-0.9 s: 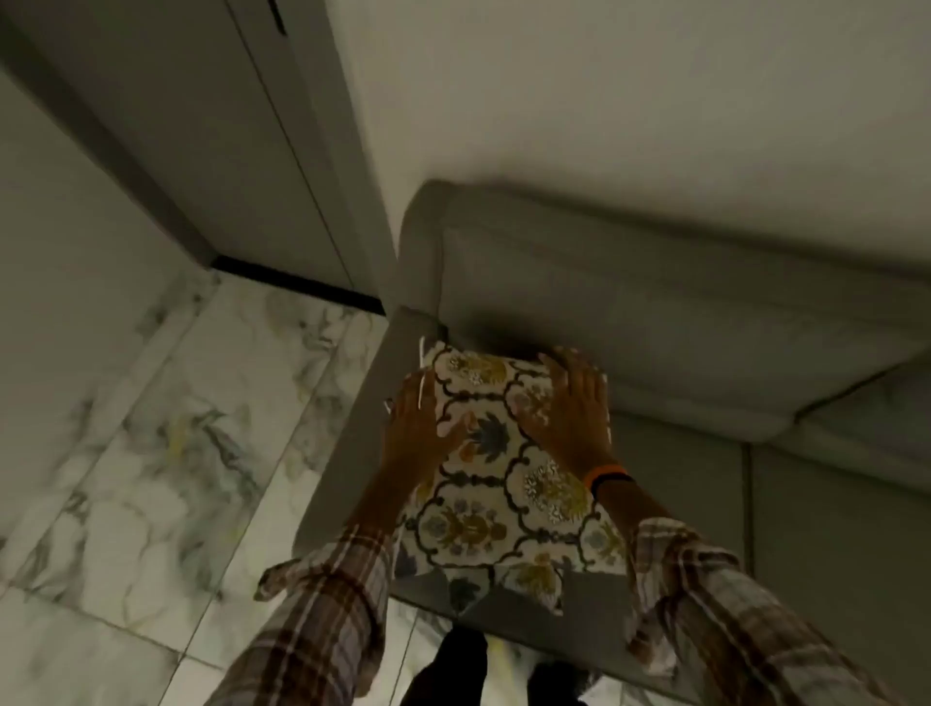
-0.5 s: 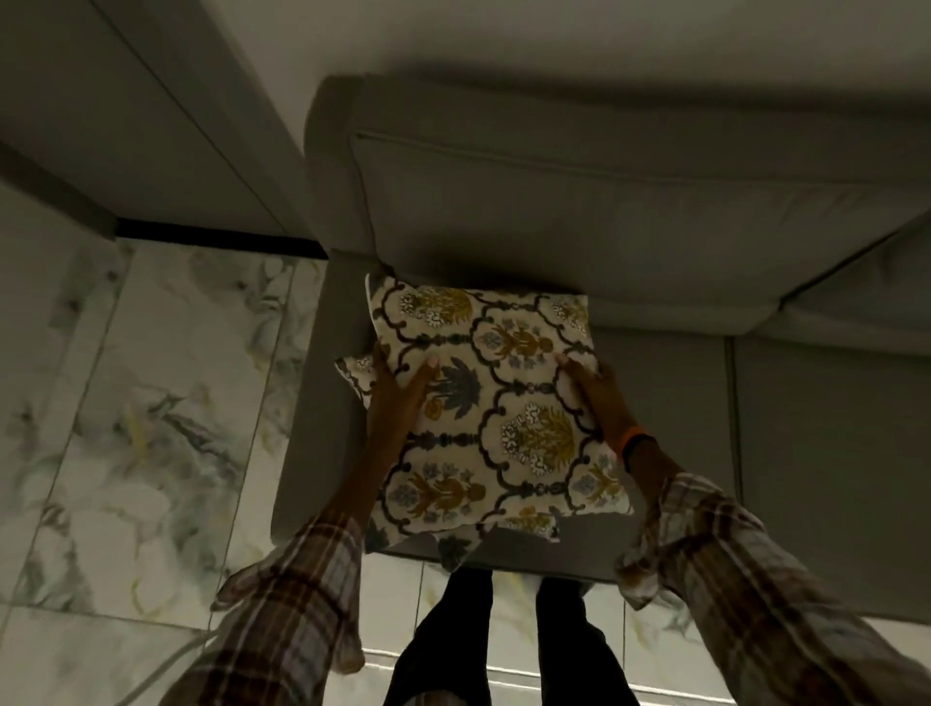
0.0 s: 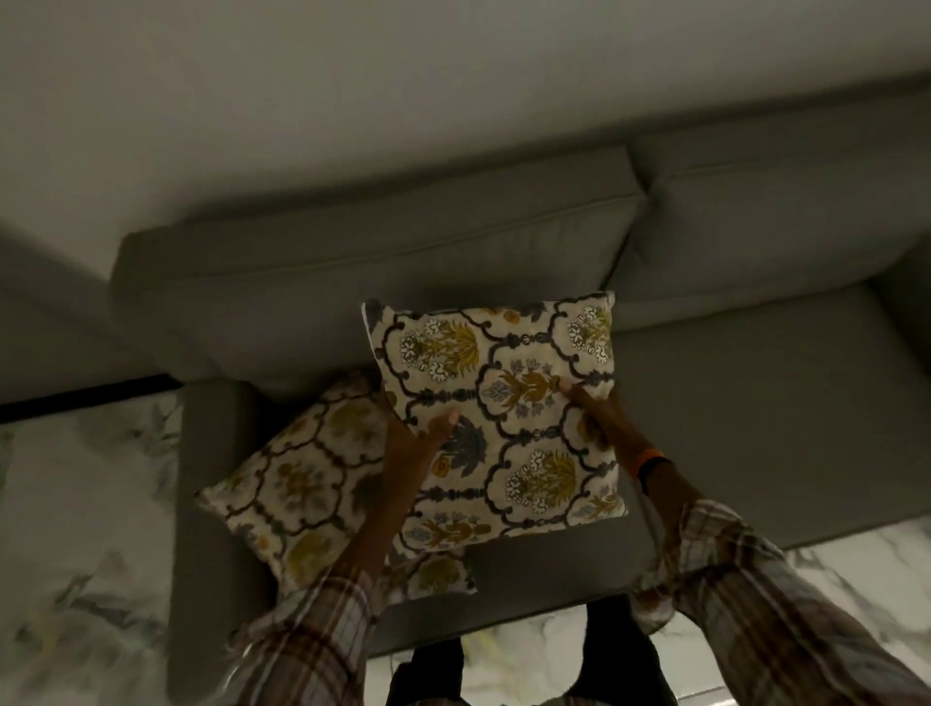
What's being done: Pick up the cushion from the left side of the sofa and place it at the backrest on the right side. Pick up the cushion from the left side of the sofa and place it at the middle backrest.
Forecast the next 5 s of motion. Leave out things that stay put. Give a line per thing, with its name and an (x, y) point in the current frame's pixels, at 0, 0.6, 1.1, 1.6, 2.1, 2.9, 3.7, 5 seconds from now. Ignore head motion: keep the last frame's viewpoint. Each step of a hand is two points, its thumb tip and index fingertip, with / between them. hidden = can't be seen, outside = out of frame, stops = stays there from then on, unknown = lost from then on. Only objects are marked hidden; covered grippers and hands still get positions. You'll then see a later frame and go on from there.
floral patterned cushion: (498, 419) (792, 316) (870, 291) (887, 290) (871, 299) stops
floral patterned cushion: (308, 488) (308, 488) (308, 488) (308, 488) (308, 488) (340, 511) (517, 407) (596, 337)
left hand: (462, 413)/(399, 387) (820, 339)/(780, 300) (912, 305)/(837, 280) (871, 323)/(830, 281) (652, 390)/(632, 349) (283, 488)/(226, 521) (499, 401)/(444, 386) (603, 370)/(548, 353)
right hand: (562, 380)/(573, 381) (904, 309)/(927, 288) outside (923, 313)/outside (666, 388)/(683, 363) (356, 450)/(404, 412) (572, 418)/(591, 382) (654, 363)/(689, 325)

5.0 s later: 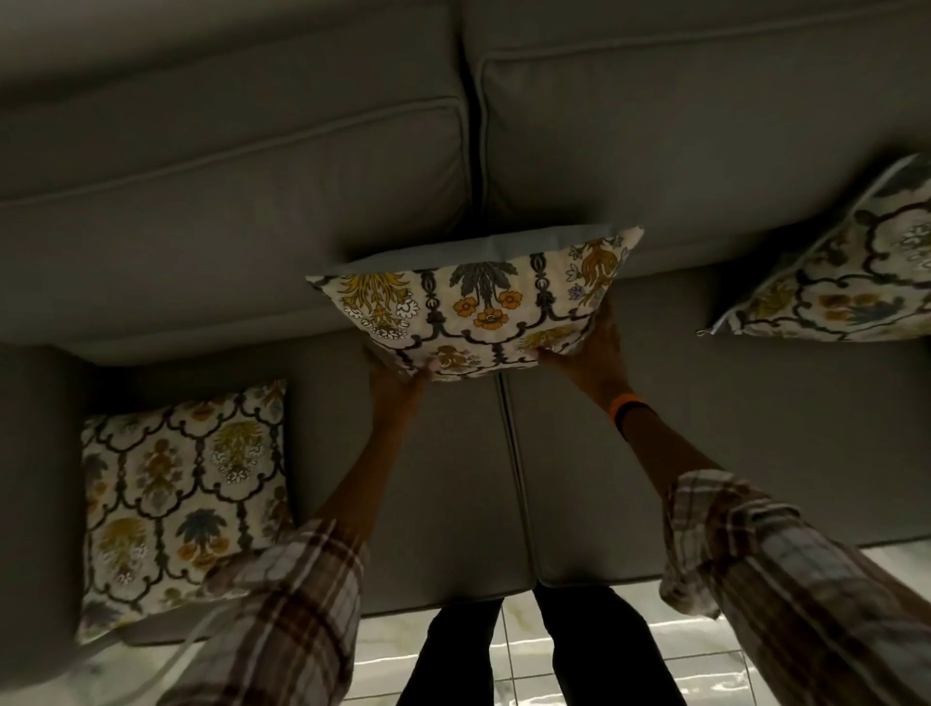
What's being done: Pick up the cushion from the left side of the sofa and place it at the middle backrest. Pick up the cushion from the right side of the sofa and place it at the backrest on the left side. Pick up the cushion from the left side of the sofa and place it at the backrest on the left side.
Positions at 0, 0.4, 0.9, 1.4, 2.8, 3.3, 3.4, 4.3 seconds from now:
floral patterned cushion: (854, 274) (854, 274) (899, 257) (876, 247) hidden hidden hidden hidden
floral patterned cushion: (476, 306) (452, 319) stops
floral patterned cushion: (182, 498) (182, 498) (182, 498) (182, 498) (182, 498) (220, 476) (208, 438) (176, 363)
left hand: (445, 364)/(384, 333) (598, 429)/(564, 368) (889, 300)/(804, 234) (898, 303)/(844, 243) (165, 520)/(133, 495) (122, 514)/(111, 484) (93, 502)/(74, 465) (125, 449)/(43, 435)
right hand: (527, 355)/(593, 300) (628, 371)/(690, 321) outside outside (237, 511)/(280, 461) (192, 509)/(218, 461) (196, 498)/(210, 442) (210, 429)/(250, 364)

